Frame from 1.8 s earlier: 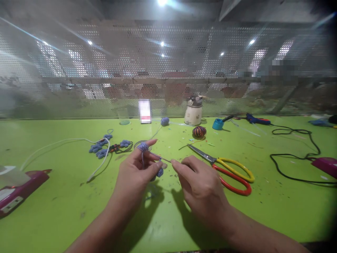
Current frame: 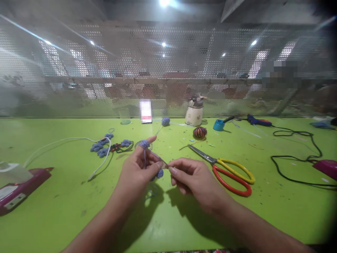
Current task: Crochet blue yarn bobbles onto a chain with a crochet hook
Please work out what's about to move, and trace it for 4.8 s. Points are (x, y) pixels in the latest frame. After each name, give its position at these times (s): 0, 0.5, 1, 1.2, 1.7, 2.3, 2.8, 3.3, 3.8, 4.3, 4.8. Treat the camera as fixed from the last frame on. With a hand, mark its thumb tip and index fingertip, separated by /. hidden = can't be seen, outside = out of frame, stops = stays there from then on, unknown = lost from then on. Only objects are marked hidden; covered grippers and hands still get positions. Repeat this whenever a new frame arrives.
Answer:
left hand: (165, 160)/(155, 138) (164, 163)/(158, 139) (163, 163)/(157, 137) (164, 163)/(154, 136) (161, 166)/(162, 139) (165, 159)/(157, 139) (164, 160)/(156, 141) (163, 161)/(162, 150) (164, 158)/(160, 145) (163, 160)/(160, 147) (163, 160)/(161, 147)
right hand: (166, 168)/(165, 171) (167, 168)/(168, 172) (166, 168)/(167, 172) (166, 170)/(167, 175) (172, 172)/(166, 172) (183, 171)/(171, 163) (182, 172)/(170, 163) (170, 171)/(163, 172) (181, 171)/(169, 166) (172, 170)/(164, 171) (183, 167)/(172, 161)

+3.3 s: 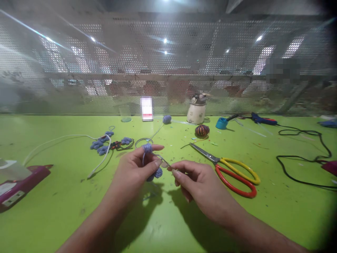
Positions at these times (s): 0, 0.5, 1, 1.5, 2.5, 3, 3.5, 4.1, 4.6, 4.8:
crochet hook: (171, 167) (172, 163) (171, 167) (172, 162) (175, 166) (173, 164) (171, 165) (179, 157) (172, 163) (172, 164)
left hand: (164, 160)/(163, 148) (165, 157)/(161, 143) (164, 159)/(161, 145) (164, 159)/(162, 146) (163, 161)/(160, 147) (163, 159)/(160, 146) (163, 155)/(160, 143) (167, 158)/(157, 136) (168, 159)/(148, 131) (165, 157)/(149, 132)
right hand: (172, 171)/(164, 172) (183, 171)/(171, 166) (174, 170)/(165, 171) (185, 167)/(174, 161) (178, 168)/(168, 166) (177, 167)/(167, 166) (174, 168)/(167, 168) (177, 162)/(171, 160) (175, 165)/(172, 178) (176, 168)/(172, 177)

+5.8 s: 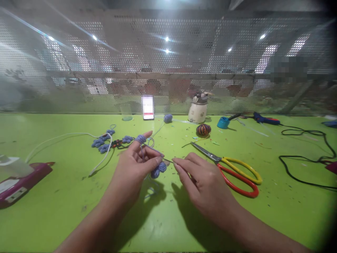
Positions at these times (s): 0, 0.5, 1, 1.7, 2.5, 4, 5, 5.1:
left hand: (166, 157)/(150, 133) (167, 159)/(152, 133) (165, 158)/(152, 134) (167, 158)/(154, 135) (168, 161)/(155, 133) (168, 162)/(148, 126) (166, 162)/(150, 126) (165, 163)/(151, 127)

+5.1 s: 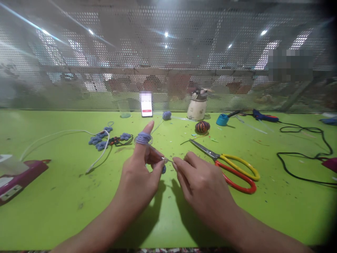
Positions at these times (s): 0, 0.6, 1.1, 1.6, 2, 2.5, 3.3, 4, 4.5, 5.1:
left hand: (163, 160)/(148, 124) (160, 163)/(165, 129) (160, 167)/(178, 139) (171, 160)/(146, 125) (169, 158)/(143, 126) (169, 160)/(154, 131) (172, 163)/(156, 132) (165, 163)/(158, 134) (174, 164)/(158, 135) (171, 163)/(155, 133)
right hand: (178, 166)/(174, 168) (178, 167)/(173, 169) (175, 166)/(173, 179) (173, 160)/(169, 170) (171, 162)/(162, 158) (174, 160)/(165, 154) (174, 161)/(164, 155) (174, 163)/(163, 156) stops

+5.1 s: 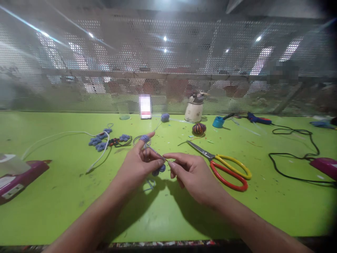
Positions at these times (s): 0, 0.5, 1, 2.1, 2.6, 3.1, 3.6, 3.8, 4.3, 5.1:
crochet hook: (168, 162) (169, 158) (169, 157) (167, 161) (169, 155) (169, 156) (169, 156) (169, 155) (170, 154) (168, 158)
left hand: (167, 162)/(153, 134) (167, 157)/(148, 126) (162, 156)/(147, 127) (162, 161)/(159, 129) (166, 167)/(159, 131) (165, 165)/(159, 134) (157, 146)/(161, 138) (168, 163)/(162, 138) (165, 159)/(163, 139) (169, 165)/(159, 133)
right hand: (169, 164)/(160, 157) (168, 156)/(163, 154) (171, 161)/(165, 156) (166, 161)/(163, 169) (169, 157)/(165, 157) (171, 159)/(161, 152) (171, 159)/(161, 151) (171, 159)/(162, 151) (172, 157)/(163, 149) (168, 159)/(162, 152)

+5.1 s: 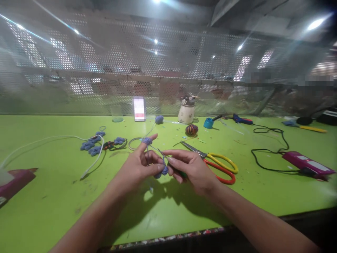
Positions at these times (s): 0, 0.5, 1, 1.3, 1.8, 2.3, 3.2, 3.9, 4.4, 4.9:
blue crocheted bobble piece: (162, 171) (159, 166) (158, 166) (156, 168) (157, 169) (159, 167) (157, 166) (157, 168) stops
crochet hook: (166, 159) (168, 155) (169, 157) (168, 163) (167, 166) (166, 166) (164, 162) (166, 165) (165, 162) (165, 159)
left hand: (168, 165)/(155, 136) (162, 161)/(161, 145) (160, 162)/(161, 149) (160, 163)/(163, 151) (162, 165)/(165, 154) (157, 164)/(163, 156) (160, 162)/(159, 146) (157, 166)/(153, 161) (163, 159)/(158, 142) (163, 166)/(164, 150)
right hand: (167, 160)/(160, 153) (170, 158)/(162, 152) (171, 161)/(163, 154) (176, 166)/(163, 162) (178, 168)/(161, 169) (174, 169)/(159, 169) (170, 165)/(157, 162) (167, 168)/(157, 164) (166, 165)/(159, 163) (166, 163)/(161, 161)

